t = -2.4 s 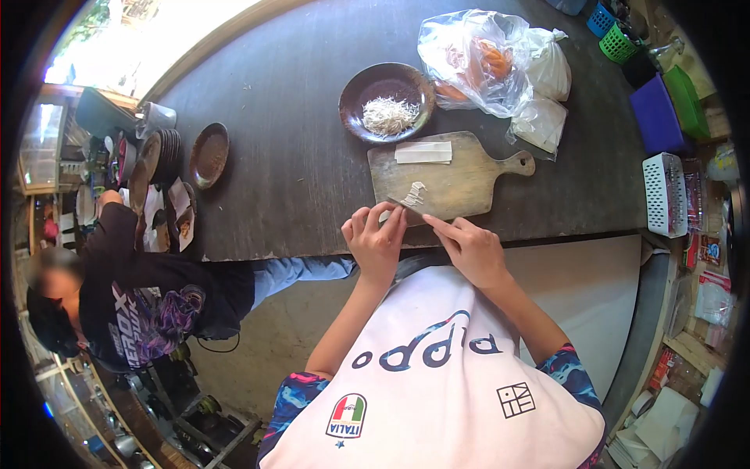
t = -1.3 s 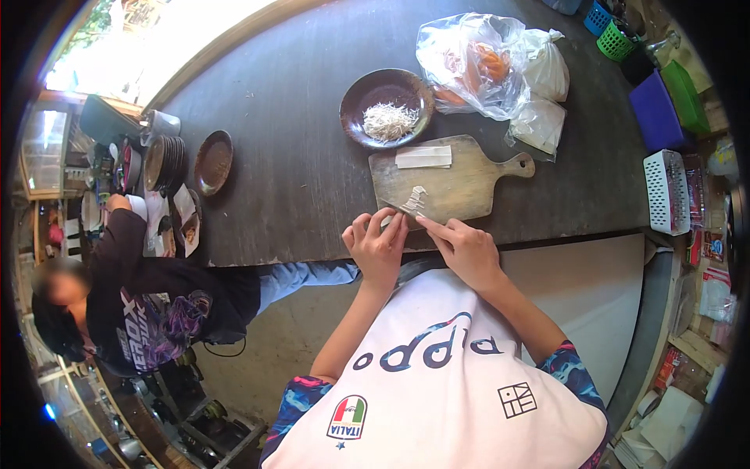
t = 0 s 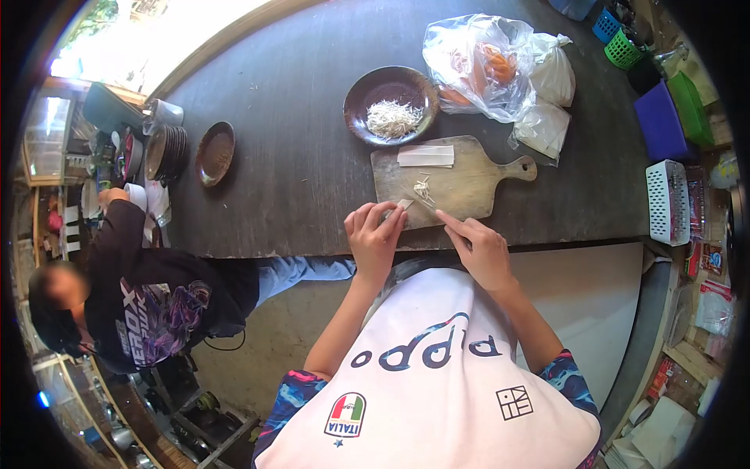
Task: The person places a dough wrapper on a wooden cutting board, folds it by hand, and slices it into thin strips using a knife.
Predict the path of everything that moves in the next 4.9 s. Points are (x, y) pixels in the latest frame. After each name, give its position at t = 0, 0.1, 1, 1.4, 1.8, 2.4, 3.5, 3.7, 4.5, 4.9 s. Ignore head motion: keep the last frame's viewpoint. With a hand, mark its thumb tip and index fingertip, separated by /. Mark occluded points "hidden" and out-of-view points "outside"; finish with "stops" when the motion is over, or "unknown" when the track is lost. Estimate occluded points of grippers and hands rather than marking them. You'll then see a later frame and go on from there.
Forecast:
small kitchen knife: (429, 206) (426, 208) (422, 213) (420, 212) (431, 218) (430, 218) (433, 225) (419, 212) (409, 207) (420, 215)
right hand: (448, 234)/(436, 212) (446, 233)/(434, 210) (445, 241)/(431, 219) (443, 239)/(428, 216) (455, 250)/(442, 227) (452, 249)/(440, 225) (456, 255)/(442, 231) (438, 240)/(423, 214) (432, 236)/(417, 213) (442, 243)/(428, 219)

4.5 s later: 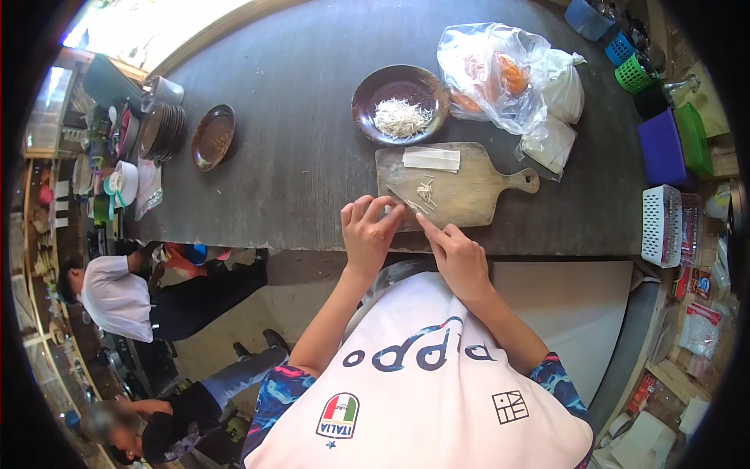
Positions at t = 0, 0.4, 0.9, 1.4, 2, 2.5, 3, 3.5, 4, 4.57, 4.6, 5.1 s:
small kitchen knife: (411, 209) (422, 218) (432, 230) (413, 211) (410, 210) (415, 213) (427, 224) (426, 225) (412, 215) (403, 206) (404, 207) (427, 225)
right hand: (431, 240)/(419, 215) (441, 248)/(430, 223) (453, 265)/(443, 238) (432, 242)/(420, 217) (431, 242)/(418, 217) (437, 244)/(424, 218) (450, 257)/(439, 232) (447, 259)/(435, 234) (432, 244)/(419, 220) (426, 239)/(413, 215) (425, 239)/(412, 215) (447, 258)/(437, 233)

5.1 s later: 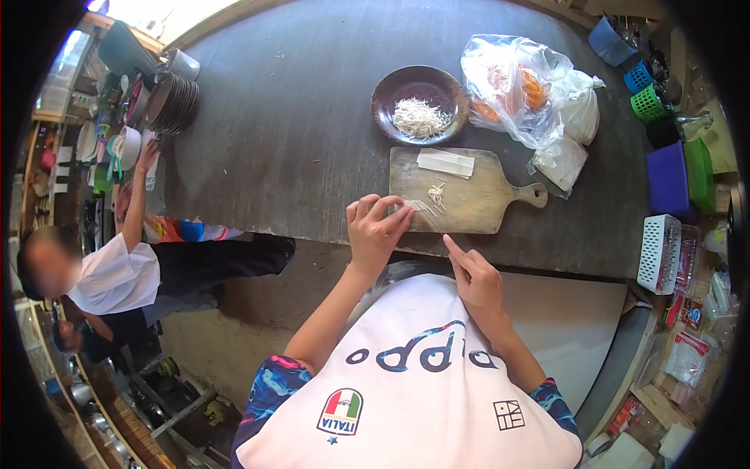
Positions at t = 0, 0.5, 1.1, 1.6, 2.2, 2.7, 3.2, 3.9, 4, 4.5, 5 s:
small kitchen knife: (435, 227) (417, 212) (415, 209) (421, 217) (420, 217) (428, 224) (431, 229) (434, 233) (438, 228) (456, 208) (426, 214)
left hand: (409, 216)/(407, 210) (407, 218)/(407, 210) (405, 217)/(406, 210) (405, 216)/(405, 211) (404, 217)/(405, 211) (406, 217)/(405, 211) (404, 216)/(404, 211) (399, 215)/(394, 202) (400, 215)/(395, 202) (403, 215)/(400, 206) (408, 212)/(410, 203)
right hand: (451, 262)/(445, 236) (436, 246)/(426, 221) (433, 242)/(423, 217) (438, 248)/(428, 222) (437, 249)/(428, 223) (447, 257)/(438, 231) (449, 263)/(440, 237) (452, 262)/(446, 239) (455, 256)/(450, 232) (463, 239)/(461, 215) (443, 245)/(434, 221)

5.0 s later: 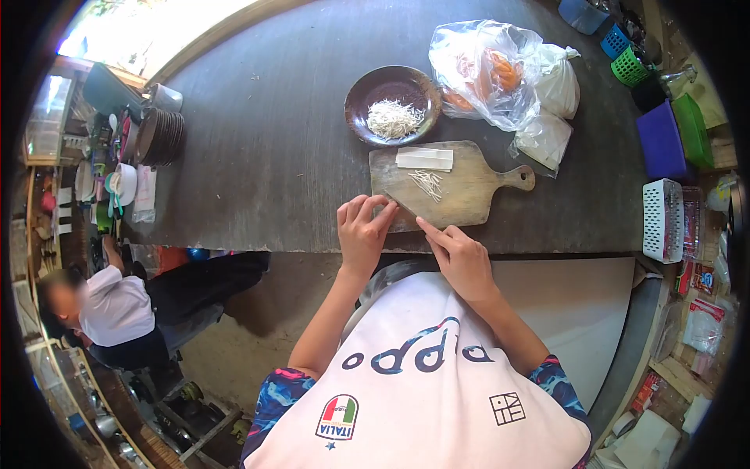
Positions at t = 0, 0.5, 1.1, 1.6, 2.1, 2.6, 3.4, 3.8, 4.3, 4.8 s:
right hand: (431, 242)/(418, 219) (432, 240)/(416, 217) (431, 241)/(417, 218) (429, 240)/(415, 217) (430, 240)/(415, 218) (429, 241)/(415, 219) (436, 247)/(423, 222) stops

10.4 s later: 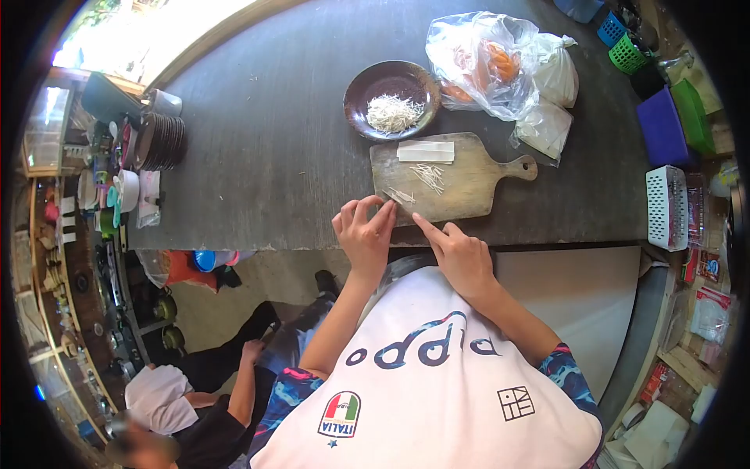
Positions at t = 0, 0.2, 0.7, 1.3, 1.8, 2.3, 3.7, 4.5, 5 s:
small kitchen knife: (408, 211) (422, 222) (417, 219) (419, 220) (417, 221) (413, 219) (442, 200) (431, 222) (434, 219)
left hand: (392, 210)/(390, 205) (391, 210)/(390, 205) (391, 209)/(389, 203) (392, 210)/(391, 203) (391, 213)/(389, 207) (391, 213)/(388, 207) (373, 203)/(373, 190) (430, 163)/(432, 146) (431, 162)/(428, 151)
right hand: (433, 241)/(416, 215) (445, 254)/(430, 228) (441, 248)/(424, 222) (444, 249)/(428, 223) (439, 251)/(425, 225) (434, 250)/(420, 224) (453, 232)/(448, 207) (450, 250)/(441, 226) (453, 244)/(443, 223)

